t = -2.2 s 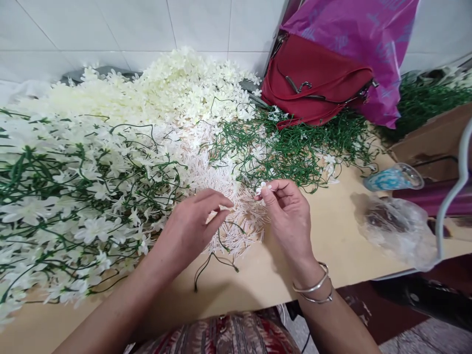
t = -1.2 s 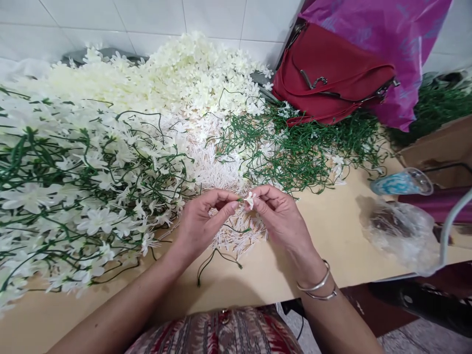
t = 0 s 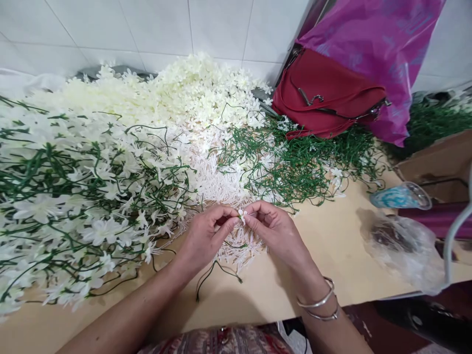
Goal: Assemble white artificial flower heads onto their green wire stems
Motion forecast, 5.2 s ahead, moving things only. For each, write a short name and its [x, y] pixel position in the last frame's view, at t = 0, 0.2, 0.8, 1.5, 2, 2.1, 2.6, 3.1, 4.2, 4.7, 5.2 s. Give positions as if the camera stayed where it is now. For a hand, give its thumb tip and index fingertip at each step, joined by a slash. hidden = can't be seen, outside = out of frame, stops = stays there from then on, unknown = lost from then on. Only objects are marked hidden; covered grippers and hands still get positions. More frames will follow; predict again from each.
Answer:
white artificial flower head: [242, 215] [242, 214] [243, 212] [242, 214] [242, 212] [242, 214] [242, 212] [242, 210] [242, 209] [241, 210] [240, 205]
green wire stem: [233, 234] [232, 234] [232, 230] [230, 232] [232, 227] [232, 228] [233, 228] [233, 226] [234, 224] stops
left hand: [236, 218]/[239, 221] [236, 217]/[240, 220] [236, 213]/[236, 210] [236, 216]/[234, 221] [235, 212]/[234, 213] [235, 212]/[233, 212] [236, 210]/[239, 214] [235, 210]/[238, 214] [237, 208]/[238, 212] [235, 209]/[238, 213] [233, 205]/[235, 208]
right hand: [242, 215]/[245, 218] [243, 214]/[245, 218] [240, 208]/[244, 214] [241, 209]/[244, 217] [245, 209]/[245, 213] [245, 210]/[244, 214] [245, 209]/[246, 212] [242, 208]/[243, 210] [243, 207]/[244, 209] [241, 208]/[241, 211] [239, 206]/[241, 200]

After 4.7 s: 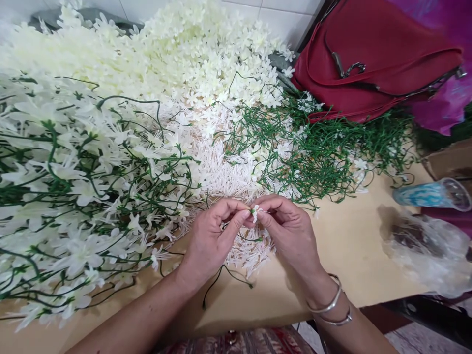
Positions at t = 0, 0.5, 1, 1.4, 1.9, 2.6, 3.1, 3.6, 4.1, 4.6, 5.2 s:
green wire stem: [246, 232] [245, 229] [249, 231] [247, 237] [233, 257] stops
white artificial flower head: hidden hidden hidden hidden hidden [235, 201] [233, 198] [238, 202] [242, 204] [246, 203] [264, 195]
left hand: [248, 211]/[251, 216] [246, 207]/[248, 210] [249, 212]/[251, 217] [249, 211]/[250, 215] [248, 234]/[241, 239] [237, 204]/[233, 200] [238, 201]/[236, 199] [247, 205]/[244, 200] [247, 205]/[245, 199] [241, 210]/[249, 197] [238, 208]/[244, 203]
right hand: [255, 210]/[256, 214] [254, 209]/[255, 200] [255, 211]/[257, 215] [257, 209]/[260, 206] [270, 234]/[267, 241] [264, 203]/[251, 204] [273, 188]/[271, 188] [254, 200]/[255, 203] [254, 203]/[248, 209] [248, 206]/[250, 209] [260, 194]/[268, 197]

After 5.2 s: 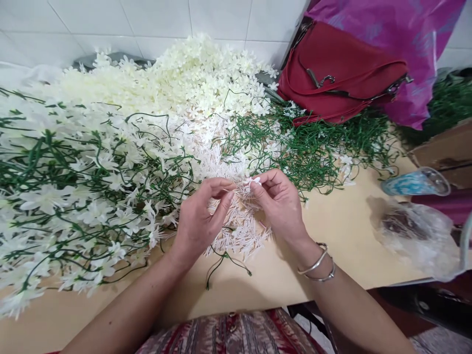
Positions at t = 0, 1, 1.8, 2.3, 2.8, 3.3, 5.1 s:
green wire stem: [229, 227] [233, 224] [227, 225] [227, 219] [228, 220] [228, 218] hidden
white artificial flower head: [253, 183] [262, 185] [237, 202] [231, 202] [232, 202] [232, 200] hidden
left hand: [231, 194]/[236, 189] [231, 213]/[233, 209] [229, 206]/[229, 210] [226, 204]/[227, 210] stops
right hand: [249, 183]/[257, 185] [254, 185]/[259, 183] [232, 203]/[237, 203] [227, 201]/[233, 204] [229, 199]/[233, 203] [227, 200]/[232, 200] [270, 170]/[256, 164]

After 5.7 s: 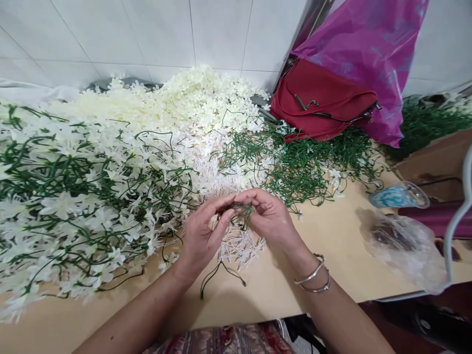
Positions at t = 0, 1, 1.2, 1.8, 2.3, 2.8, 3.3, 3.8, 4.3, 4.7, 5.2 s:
green wire stem: [243, 213] [226, 224] stops
white artificial flower head: hidden [251, 188] [255, 186] [234, 207] [226, 202] [224, 199] [226, 200] [227, 200] [230, 200] stops
left hand: [231, 211]/[237, 197] [219, 206]/[211, 215] [226, 205]/[220, 209] [227, 207]/[228, 209] [225, 201]/[221, 207] [223, 199]/[221, 204] [224, 199]/[221, 204] [225, 199]/[222, 205] [231, 202]/[229, 206] stops
right hand: [239, 207]/[236, 201] [254, 190]/[251, 191] [259, 187]/[255, 188] [239, 201]/[236, 201] [249, 196]/[244, 201] [243, 200]/[239, 190] [249, 198]/[243, 189] [247, 197]/[246, 194] [237, 202]/[232, 204] [236, 203]/[234, 208] [233, 204]/[235, 206]

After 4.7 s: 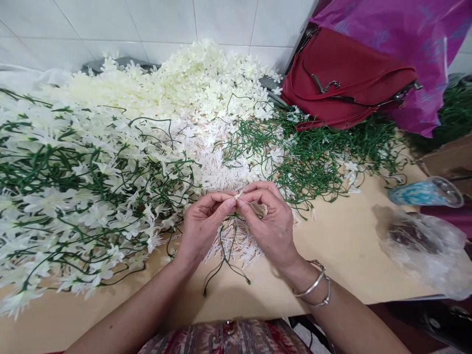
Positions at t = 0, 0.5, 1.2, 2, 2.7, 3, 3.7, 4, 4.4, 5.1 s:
white artificial flower head: [238, 197] [238, 196] [257, 189] [258, 194] [243, 205] [238, 207] [236, 203] [235, 204] [237, 207] hidden
left hand: [237, 200]/[236, 202] [236, 198]/[234, 203] [224, 193]/[225, 191] [229, 201]/[230, 204] [233, 210]/[236, 215] [231, 209]/[232, 218] [229, 205]/[232, 213] [228, 205]/[232, 212] [229, 207]/[233, 214] [218, 207]/[214, 190]
right hand: [242, 198]/[239, 205] [238, 200]/[240, 203] [256, 189]/[269, 193] [257, 194]/[269, 192] [242, 207]/[255, 202] [236, 208]/[251, 204] [237, 201]/[244, 198] [237, 204]/[237, 193] [235, 208]/[240, 209] [259, 185]/[252, 184]

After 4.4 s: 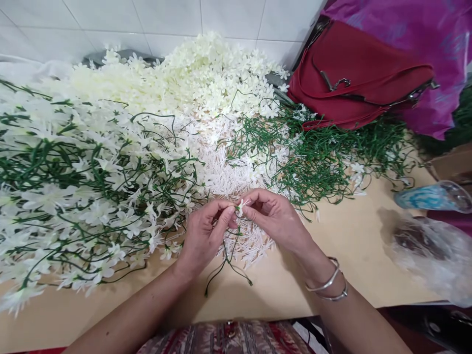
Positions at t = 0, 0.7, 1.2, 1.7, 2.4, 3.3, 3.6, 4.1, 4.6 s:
white artificial flower head: hidden hidden [244, 190] [232, 195] [245, 191] [254, 187] stops
left hand: [233, 207]/[237, 214] [221, 207]/[218, 189] [236, 207]/[250, 193] [236, 198]/[228, 199] [248, 192]/[245, 191] [256, 194]/[257, 192] [254, 192]/[253, 188] [247, 186]/[243, 186] [249, 187]/[247, 187]
right hand: [239, 209]/[244, 209] [264, 185]/[257, 184] [265, 189]/[261, 189] [249, 195]/[247, 197] [256, 195]/[258, 196] [258, 190]/[258, 196] [254, 193]/[252, 198] [261, 187]/[266, 192] [264, 189]/[267, 190]

